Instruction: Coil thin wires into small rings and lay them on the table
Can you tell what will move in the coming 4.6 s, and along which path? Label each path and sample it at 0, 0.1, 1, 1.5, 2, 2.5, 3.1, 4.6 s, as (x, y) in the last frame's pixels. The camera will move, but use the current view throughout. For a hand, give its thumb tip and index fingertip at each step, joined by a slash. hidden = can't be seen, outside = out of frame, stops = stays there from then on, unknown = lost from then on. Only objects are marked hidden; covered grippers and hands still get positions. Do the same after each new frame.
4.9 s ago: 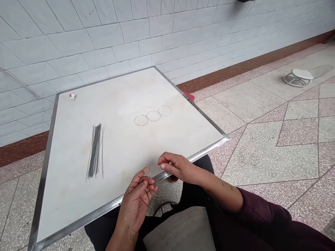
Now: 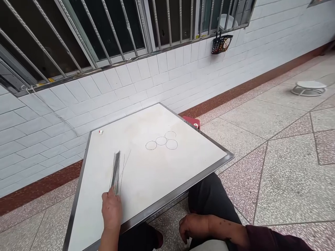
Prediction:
thin metal wire: (114, 174) (113, 175) (155, 193) (143, 199) (141, 199) (141, 197) (142, 198) (150, 227)
left hand: (115, 195)/(115, 187) (115, 196)/(114, 187) (148, 204)/(147, 196) (149, 193)/(152, 187) (144, 194)/(146, 188) (143, 194)/(144, 187) (141, 195)/(143, 188) (147, 229)/outside
right hand: (190, 236)/(190, 247) (189, 237)/(189, 250) (165, 181)/(164, 182) (161, 188)/(160, 189) (161, 189)/(159, 190) (164, 184)/(159, 182) (168, 179)/(161, 173) (164, 218)/(147, 209)

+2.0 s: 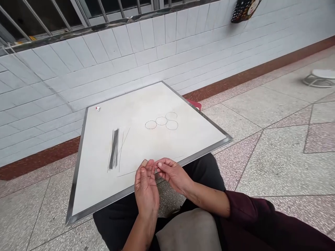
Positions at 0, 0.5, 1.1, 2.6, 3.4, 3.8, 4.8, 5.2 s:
thin metal wire: (140, 171) (139, 169) (141, 170) (149, 194) (154, 201) (157, 200) (166, 204) (167, 201)
left hand: (143, 167)/(145, 162) (141, 167)/(143, 161) (139, 168)/(141, 162) (145, 196)/(155, 219) (150, 204)/(165, 213) (152, 208)/(163, 212) (158, 205)/(168, 214) (159, 201)/(168, 211)
right hand: (159, 164)/(157, 165) (163, 159)/(158, 157) (167, 155)/(161, 149) (163, 188)/(146, 179) (172, 200)/(144, 195) (166, 198)/(147, 195) (161, 199)/(158, 207) (160, 197)/(157, 197)

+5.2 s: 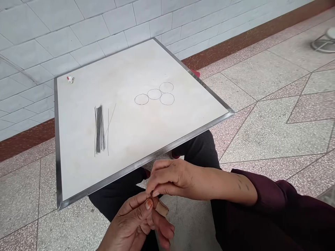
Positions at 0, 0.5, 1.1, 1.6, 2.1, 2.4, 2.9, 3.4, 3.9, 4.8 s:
thin metal wire: (163, 199) (165, 200) (166, 207) (157, 196) (146, 161) (143, 145) (134, 114) (129, 115) stops
left hand: (153, 198)/(164, 211) (158, 207)/(165, 214) (158, 215)/(164, 229) (148, 203)/(151, 210) (132, 165)/(129, 157) (138, 145)/(137, 144) (129, 120)/(127, 119) (126, 119)/(124, 117) stops
right hand: (154, 195)/(150, 196) (152, 186)/(156, 192) (157, 193)/(153, 203) (151, 178)/(153, 185) (144, 146)/(144, 150) (140, 131)/(140, 137) (136, 106)/(140, 113) (137, 104)/(136, 112) (139, 107)/(139, 112) (134, 121)/(135, 118)

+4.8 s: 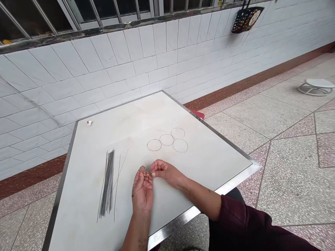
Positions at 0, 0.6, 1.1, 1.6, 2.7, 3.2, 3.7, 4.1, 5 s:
thin metal wire: (146, 165) (147, 168) (149, 169) (151, 170) (153, 170) (154, 172) (156, 176) (156, 176) (152, 170)
left hand: (142, 172)/(142, 169) (142, 173)/(140, 173) (145, 174)/(143, 174) (149, 175)/(146, 175) (151, 176)/(148, 176) (151, 177)/(148, 176) (153, 178)/(151, 179) (154, 179)/(152, 179) (148, 176)/(146, 174)
right hand: (152, 175)/(152, 170) (156, 164)/(154, 168) (156, 165)/(152, 164) (159, 166)/(156, 166) (160, 166)/(154, 165) (159, 166)/(153, 166) (154, 169)/(150, 172) (153, 170)/(150, 173) (155, 164)/(151, 163)

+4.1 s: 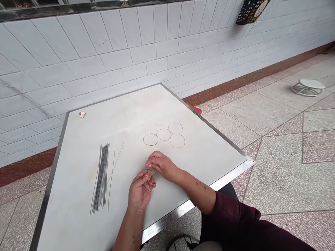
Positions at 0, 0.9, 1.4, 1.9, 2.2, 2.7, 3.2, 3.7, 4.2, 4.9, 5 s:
thin metal wire: (152, 171) (147, 165) (146, 165) (141, 165) (139, 163) (142, 161) (142, 162) (142, 161) (141, 161) stops
left hand: (150, 175)/(148, 174) (144, 171)/(141, 169) (142, 171)/(141, 169) (138, 170)/(136, 169) (137, 170)/(136, 168) (139, 170)/(138, 171) (138, 170)/(136, 168) (137, 169)/(136, 167) (138, 170)/(137, 170) (136, 170)/(134, 170) (136, 170)/(134, 170)
right hand: (149, 165)/(145, 168) (151, 159)/(147, 158) (150, 158)/(147, 158) (148, 163)/(149, 166) (145, 174)/(145, 170) (146, 169)/(147, 169) (146, 172)/(145, 169) (146, 169)/(146, 167) (148, 167)/(148, 166) (149, 163)/(150, 165) (149, 163)/(149, 165)

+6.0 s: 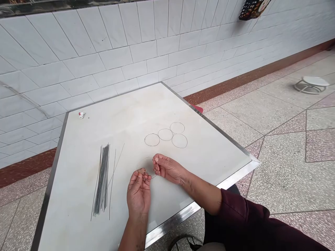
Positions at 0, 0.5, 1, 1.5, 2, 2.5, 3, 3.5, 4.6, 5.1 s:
thin metal wire: (147, 167) (148, 168) (155, 173) (157, 175) (158, 176) (159, 176) (163, 182) (164, 182) (160, 176) (157, 175)
left hand: (142, 174)/(139, 174) (143, 174)/(140, 174) (147, 175)/(144, 175) (150, 177)/(148, 176) (152, 178)/(149, 177) (152, 177)/(151, 177) (158, 179)/(158, 179) (157, 179)/(158, 177) (154, 178)/(154, 178) (152, 177)/(150, 177)
right hand: (155, 158)/(155, 163) (156, 159)/(155, 164) (157, 159)/(155, 165) (157, 158)/(156, 167) (157, 161)/(159, 165) (159, 155)/(154, 165) (156, 174)/(153, 175) (155, 173)/(154, 176) (154, 168)/(154, 169) (156, 166)/(150, 166)

